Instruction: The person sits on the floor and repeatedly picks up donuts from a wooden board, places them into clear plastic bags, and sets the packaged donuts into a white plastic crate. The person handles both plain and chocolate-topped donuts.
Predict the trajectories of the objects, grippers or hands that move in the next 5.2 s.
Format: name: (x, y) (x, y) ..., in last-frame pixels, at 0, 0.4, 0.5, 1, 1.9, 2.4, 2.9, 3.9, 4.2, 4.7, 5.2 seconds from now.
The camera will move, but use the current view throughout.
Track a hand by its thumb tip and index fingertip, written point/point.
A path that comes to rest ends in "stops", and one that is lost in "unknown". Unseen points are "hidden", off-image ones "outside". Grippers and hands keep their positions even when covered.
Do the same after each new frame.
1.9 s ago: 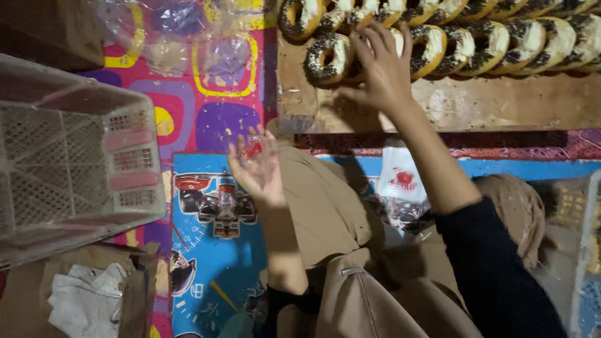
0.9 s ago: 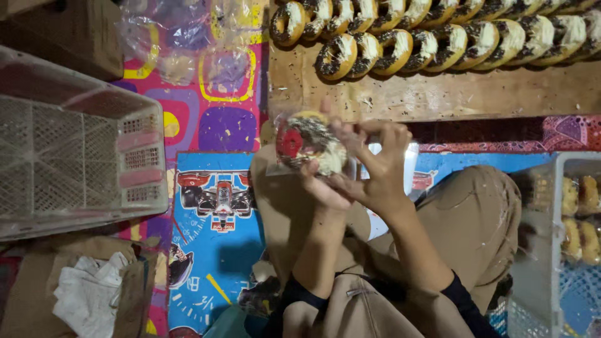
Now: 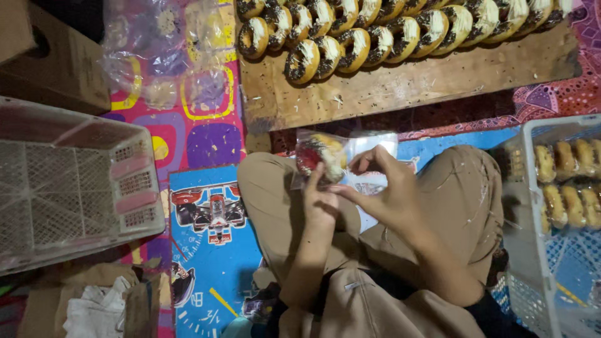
chocolate and cream donut: (322, 158) (366, 220) (375, 218) (350, 192) (307, 185) (345, 151) hidden hidden hidden hidden (329, 148)
chocolate and cream donut: (302, 62) (302, 62) (302, 62) (302, 62) (302, 62) (302, 62) (302, 62) (307, 146) (304, 140) (375, 215) (358, 175)
clear bag with red logo: (317, 160) (369, 220) (377, 219) (352, 196) (308, 188) (346, 153) hidden hidden hidden hidden (329, 149)
clear bag with red logo: hidden hidden hidden hidden (380, 158) (381, 157) (377, 150) (300, 147) (300, 140) (377, 217) (358, 179)
left hand: (319, 168)/(322, 157) (360, 187)/(354, 184) (365, 191)/(353, 186) (346, 213)/(344, 206) (291, 192)/(288, 192) (345, 152)/(337, 141) (340, 164)/(335, 133) (276, 151)/(278, 122) (296, 148)/(308, 122) (362, 176)/(360, 171) (340, 199)/(343, 186)
right hand: (350, 166)/(367, 160) (379, 191)/(377, 165) (394, 185)/(398, 158) (388, 176)/(388, 153) (357, 177)/(362, 177) (386, 166)/(385, 163) (356, 163)/(358, 129) (310, 172)/(326, 133) (329, 168)/(331, 136) (391, 189)/(381, 175) (363, 203)/(360, 198)

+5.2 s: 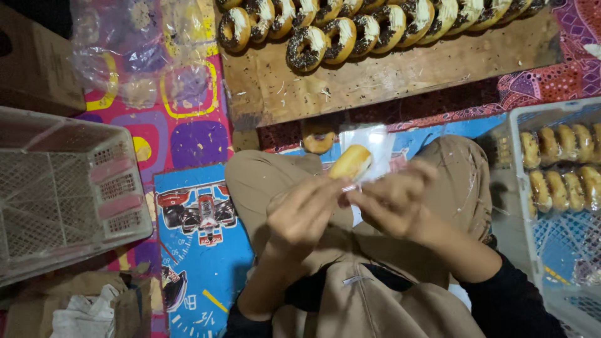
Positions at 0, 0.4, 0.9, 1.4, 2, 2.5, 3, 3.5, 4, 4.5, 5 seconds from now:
chocolate and cream donut: (350, 164) (300, 191) (293, 189) (326, 143) (322, 144) (328, 173) (273, 158) (276, 187) (321, 149) (320, 147) (320, 144)
clear bag with red logo: (350, 168) (300, 193) (294, 191) (327, 144) (322, 144) (328, 173) (275, 158) (278, 188) (323, 150) (321, 148) (320, 145)
left hand: (333, 190)/(336, 176) (266, 151)/(274, 156) (274, 199)/(266, 197) (309, 145)/(296, 142) (287, 162)/(288, 157) (302, 164)/(305, 155) (262, 173)/(260, 174) (265, 203)/(264, 211) (309, 148)/(301, 149) (332, 143)/(324, 147) (365, 149)/(354, 139)
right hand: (356, 193)/(353, 188) (342, 178)/(333, 156) (328, 180)/(335, 184) (365, 161)/(359, 147) (347, 164)/(334, 160) (347, 153)/(345, 155) (308, 154)/(307, 157) (304, 189)/(306, 189) (352, 135)/(354, 134) (370, 162)/(373, 147) (384, 169)/(377, 162)

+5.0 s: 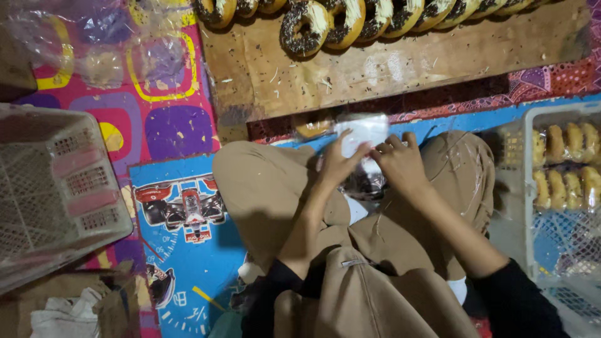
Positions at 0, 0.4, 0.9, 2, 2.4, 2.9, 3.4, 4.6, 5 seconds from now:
chocolate and cream donut: (304, 28) (304, 28) (301, 33) (338, 198) (383, 232) (312, 239) (280, 251) (297, 140) (302, 139)
clear bag with red logo: (362, 136) (388, 133) (220, 112) (335, 204) (383, 241) (317, 247) (283, 255) (298, 141) (304, 141)
clear bag with red logo: hidden hidden (361, 150) (361, 150) (361, 150) (361, 150) (361, 150) (358, 153) (375, 162)
left hand: (365, 142)/(352, 128) (342, 156)/(328, 119) (184, 119)/(203, 97) (319, 192)/(302, 168) (360, 242)/(362, 237) (311, 258)/(317, 246) (271, 244)/(269, 238) (296, 141)/(285, 138) (398, 170)/(408, 157)
right hand: (383, 163)/(376, 155) (356, 146)/(353, 117) (314, 64)/(316, 10) (349, 202)/(344, 192) (391, 230)/(383, 216) (372, 216)/(373, 209) (388, 156)/(382, 132) (370, 151)/(367, 145) (392, 180)/(381, 153)

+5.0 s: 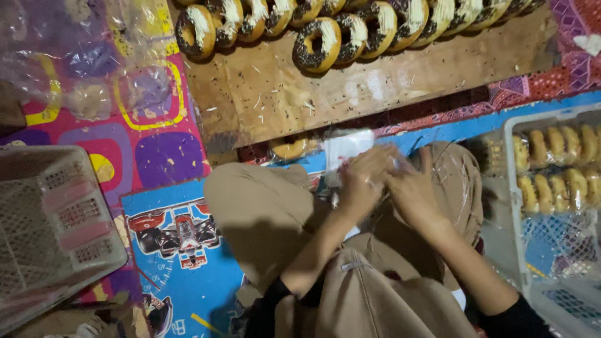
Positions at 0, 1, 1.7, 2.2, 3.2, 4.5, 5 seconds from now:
chocolate and cream donut: (316, 45) (285, 158) (297, 197) (356, 255) (306, 251) (290, 151) (323, 163)
clear bag with red logo: (366, 164) (234, 142) (290, 218) (362, 297) (309, 273) (290, 152) (324, 163)
left hand: (388, 172)/(397, 158) (222, 147)/(238, 124) (294, 190)/(294, 151) (335, 250)/(327, 250) (306, 259)/(306, 251) (276, 152)/(260, 149) (314, 160)/(305, 145)
right hand: (384, 182)/(371, 156) (296, 178)/(310, 133) (334, 203)/(333, 188) (369, 243)/(354, 234) (335, 259)/(324, 249) (297, 147)/(316, 133) (323, 168)/(340, 142)

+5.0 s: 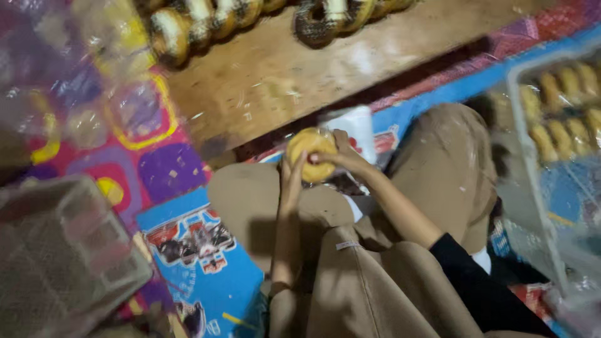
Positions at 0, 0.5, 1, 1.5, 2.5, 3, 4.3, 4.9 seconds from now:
chocolate and cream donut: hidden (432, 192) outside (583, 191) (529, 206) stops
chocolate and cream donut: hidden (421, 208) hidden hidden (545, 198) stops
chocolate and cream donut: hidden (445, 231) (576, 188) (569, 191) (555, 197) stops
chocolate and cream donut: (312, 155) (423, 245) (548, 195) (539, 191) (565, 198) stops
chocolate and cream donut: (319, 22) (319, 22) (319, 22) (319, 22) (319, 22) (319, 22) (323, 241) (252, 271)
clear bag with red logo: hidden (432, 192) outside (583, 191) (529, 206) stops
clear bag with red logo: hidden (421, 208) hidden hidden (545, 198) stops
clear bag with red logo: hidden (444, 231) (576, 188) (568, 191) (555, 197) stops
clear bag with red logo: (312, 155) (422, 245) (547, 195) (537, 193) (565, 199) stops
clear bag with red logo: (351, 133) (351, 133) (351, 133) (351, 133) (372, 131) (222, 145) (324, 249) (253, 275)
left hand: (304, 153)/(294, 139) (458, 261)/(463, 215) (416, 200)/(408, 172) (308, 190)/(309, 181) (378, 159)/(384, 146) (201, 150)/(216, 131) (307, 203)/(302, 195) (246, 248)/(243, 245)
right hand: (315, 159)/(331, 130) (422, 262)/(438, 213) (540, 198)/(584, 175) (547, 179)/(581, 164) (367, 155)/(358, 134) (315, 70)/(311, 9) (327, 214)/(319, 203) (335, 160)/(327, 146)

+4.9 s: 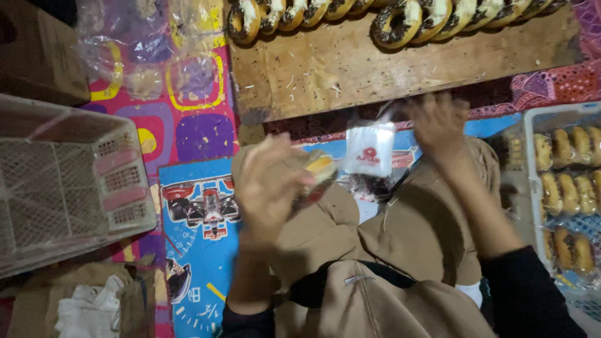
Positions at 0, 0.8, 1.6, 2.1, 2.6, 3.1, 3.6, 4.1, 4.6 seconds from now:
chocolate and cream donut: (317, 176) (270, 174) (284, 158) (318, 140) (330, 132) (329, 127) (329, 127) hidden hidden
chocolate and cream donut: (396, 24) (396, 24) (396, 24) (396, 24) (396, 24) (396, 24) (396, 24) (355, 123) (338, 126)
clear bag with red logo: (317, 179) (272, 176) (284, 161) (318, 142) (330, 133) (329, 128) (329, 128) hidden hidden
clear bag with red logo: (370, 150) (370, 150) (370, 150) (370, 150) (371, 139) (433, 108) (286, 98) (302, 91) (337, 124)
left hand: (304, 172)/(302, 170) (254, 194)/(257, 199) (265, 177)/(265, 180) (302, 146)/(296, 151) (345, 144)/(337, 133) (436, 174)/(448, 154) (263, 113)/(271, 104) (277, 116)/(293, 91) (324, 131)/(343, 100)
right hand: (377, 148)/(375, 132) (296, 200)/(295, 187) (309, 165)/(309, 167) (380, 151)/(383, 140) (382, 148)/(380, 147) (411, 160)/(419, 131) (400, 69)/(413, 11) (362, 145)/(378, 102) (364, 163)/(376, 127)

